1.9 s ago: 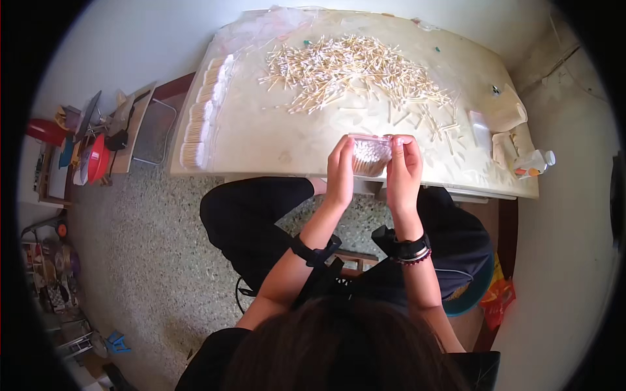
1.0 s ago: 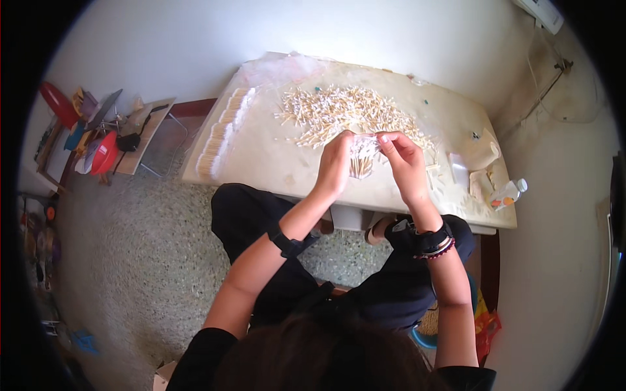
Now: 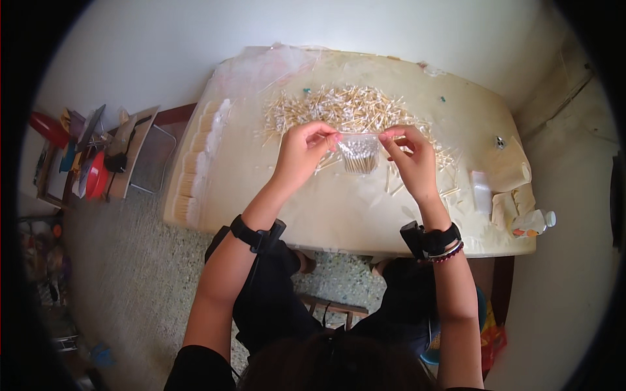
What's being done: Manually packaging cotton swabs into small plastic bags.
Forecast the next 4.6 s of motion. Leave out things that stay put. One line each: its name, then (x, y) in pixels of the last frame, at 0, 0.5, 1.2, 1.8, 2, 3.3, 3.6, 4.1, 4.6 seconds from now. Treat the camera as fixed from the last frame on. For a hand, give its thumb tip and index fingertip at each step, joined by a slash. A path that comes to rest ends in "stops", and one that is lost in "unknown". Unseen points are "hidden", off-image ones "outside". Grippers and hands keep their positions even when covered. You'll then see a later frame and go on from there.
clear bag filled with cotton swabs: (359, 153) (353, 167) (351, 175) (352, 182) (352, 184) (358, 177) stops
left hand: (339, 140)/(339, 139) (339, 152)/(336, 148) (348, 164)/(344, 159) (346, 171)/(345, 167) (347, 174)/(347, 169) (342, 168)/(340, 163) (345, 163)/(341, 159) (347, 163)/(345, 158) (350, 164)/(347, 160)
right hand: (383, 139)/(384, 136) (372, 157)/(376, 155) (363, 164)/(367, 159) (362, 172)/(362, 166) (363, 174)/(363, 170) (367, 167)/(370, 162) (370, 164)/(373, 160) (369, 164)/(372, 161) (365, 167)/(369, 163)

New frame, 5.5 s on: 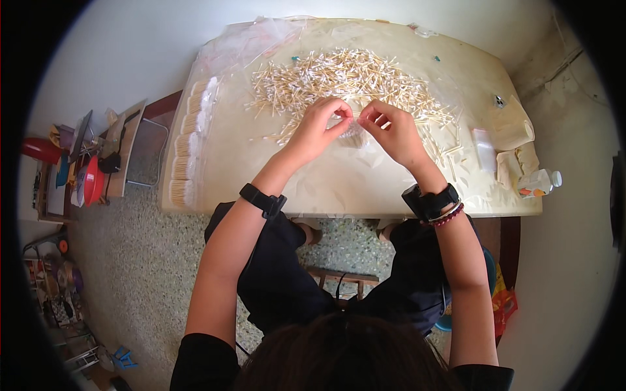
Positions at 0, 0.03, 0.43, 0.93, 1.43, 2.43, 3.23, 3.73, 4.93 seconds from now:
clear bag filled with cotton swabs: (353, 134) (353, 134) (355, 135) (355, 137) (369, 119) (364, 98) (325, 85) (196, 69) (200, 84)
left hand: (349, 121)/(349, 117) (350, 121)/(349, 117) (350, 121)/(350, 118) (351, 123)/(348, 119) (354, 114)/(346, 114) (348, 97)/(349, 90) (315, 84)/(307, 78) (191, 67)/(187, 68) (246, 63)/(249, 53)
right hand: (363, 122)/(365, 118) (363, 123)/(365, 119) (364, 120)/(363, 116) (362, 121)/(362, 118) (386, 97)/(385, 97) (399, 82)/(402, 75) (368, 92)/(369, 81) (362, 98)/(363, 86) (351, 130)/(351, 113)

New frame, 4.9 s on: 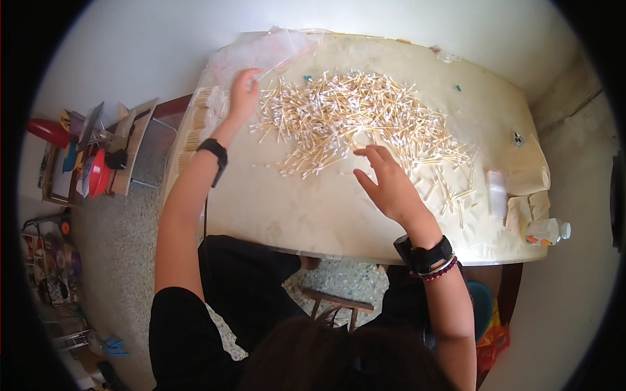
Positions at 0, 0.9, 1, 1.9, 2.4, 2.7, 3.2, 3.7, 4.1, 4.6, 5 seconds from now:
small bunch of cotton swabs: hidden hidden hidden hidden (348, 87) (367, 88) (372, 140) (337, 151) (348, 162) (368, 167) (394, 174)
left hand: (253, 79)/(257, 69) (312, 137)/(317, 135) (296, 131)/(301, 129) (198, 111)/(204, 107) (195, 112)/(204, 107) (197, 112)/(206, 107) (278, 119)/(282, 118) (310, 124)/(324, 139) (328, 142)/(341, 154) (342, 134)/(354, 129) (372, 142)/(409, 158)
right hand: (358, 172)/(359, 152) (347, 169)/(347, 156) (345, 170)/(345, 158) (334, 91)/(351, 64) (343, 71)/(342, 69) (368, 66)/(363, 61) (380, 117)/(372, 108) (357, 131)/(349, 119) (361, 138)/(354, 122) (407, 134)/(396, 119) (400, 150)/(391, 165)

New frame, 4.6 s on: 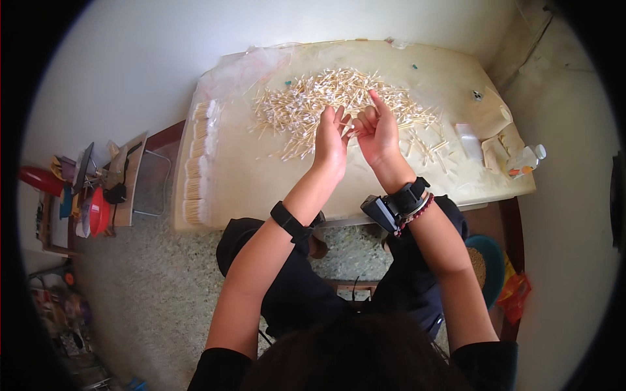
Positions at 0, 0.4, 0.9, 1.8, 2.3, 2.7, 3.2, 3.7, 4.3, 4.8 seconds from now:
small bunch of cotton swabs: (353, 130) (376, 128) (355, 144) (346, 151) (354, 144) (359, 149) (361, 153) (352, 159) (342, 174) (346, 175)
left hand: (328, 105)/(336, 107) (352, 109)/(383, 116) (345, 144)/(357, 143) (331, 144)/(350, 145) (343, 149)/(357, 147) (345, 145)/(356, 144) (353, 152)/(359, 149) (343, 161)/(345, 157) (342, 177)/(342, 167) (349, 198)/(342, 170)
right hand: (376, 97)/(366, 90) (373, 109)/(370, 123) (353, 124)/(349, 150) (333, 138)/(341, 156) (368, 119)/(350, 135) (370, 127)/(352, 139) (359, 139)/(345, 149) (372, 142)/(372, 134) (353, 193)/(351, 164) (352, 194)/(351, 166)

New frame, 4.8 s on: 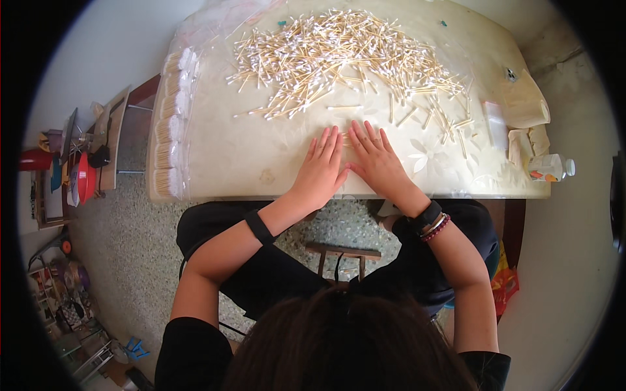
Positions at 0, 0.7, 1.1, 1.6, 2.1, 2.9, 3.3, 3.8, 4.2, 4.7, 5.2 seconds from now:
empty clear zip bag: hidden hidden hidden hidden (494, 120) (494, 116) (520, 112) (422, 85) (364, 94) (336, 112) (339, 117)
left hand: (346, 169)/(341, 135) (345, 173)/(343, 138) (337, 166)/(313, 130) (342, 165)/(321, 127) (336, 148)/(334, 114) (292, 117)/(295, 108) (294, 118)/(299, 109) (353, 100)/(354, 78) (340, 98)/(343, 88) (324, 110)/(318, 101) (336, 115)/(333, 105)
right hand: (350, 164)/(353, 130) (357, 168)/(356, 138) (353, 175)/(370, 134) (355, 162)/(370, 123) (492, 122)/(495, 112) (494, 121)/(497, 119) (527, 117)/(523, 118) (445, 83)/(440, 79) (383, 77)/(394, 91) (342, 106)/(346, 115) (343, 107)/(341, 118)

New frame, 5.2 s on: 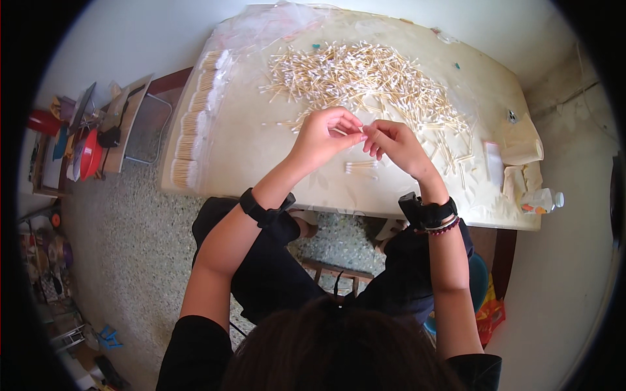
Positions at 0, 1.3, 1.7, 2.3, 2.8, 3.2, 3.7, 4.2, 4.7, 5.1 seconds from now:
empty clear zip bag: (363, 140) (362, 148) (365, 152) (372, 158) (372, 160) (376, 136) (374, 117) (367, 120) (363, 118) (357, 121)
left hand: (361, 137)/(359, 128) (364, 139)/(366, 122) (363, 142)/(369, 128) (354, 146)/(354, 141) (358, 128)/(362, 135) (357, 113)/(360, 116) (349, 117)/(348, 128) (347, 127)/(353, 97) (338, 133)/(341, 93) (330, 135)/(335, 93)
right hand: (367, 131)/(363, 140) (371, 135)/(367, 146) (373, 141)/(370, 148) (389, 148)/(389, 155) (386, 134)/(386, 141) (397, 110)/(401, 120) (413, 101)/(407, 120) (403, 103)/(394, 112) (391, 120)/(385, 105) (389, 140)/(383, 107)

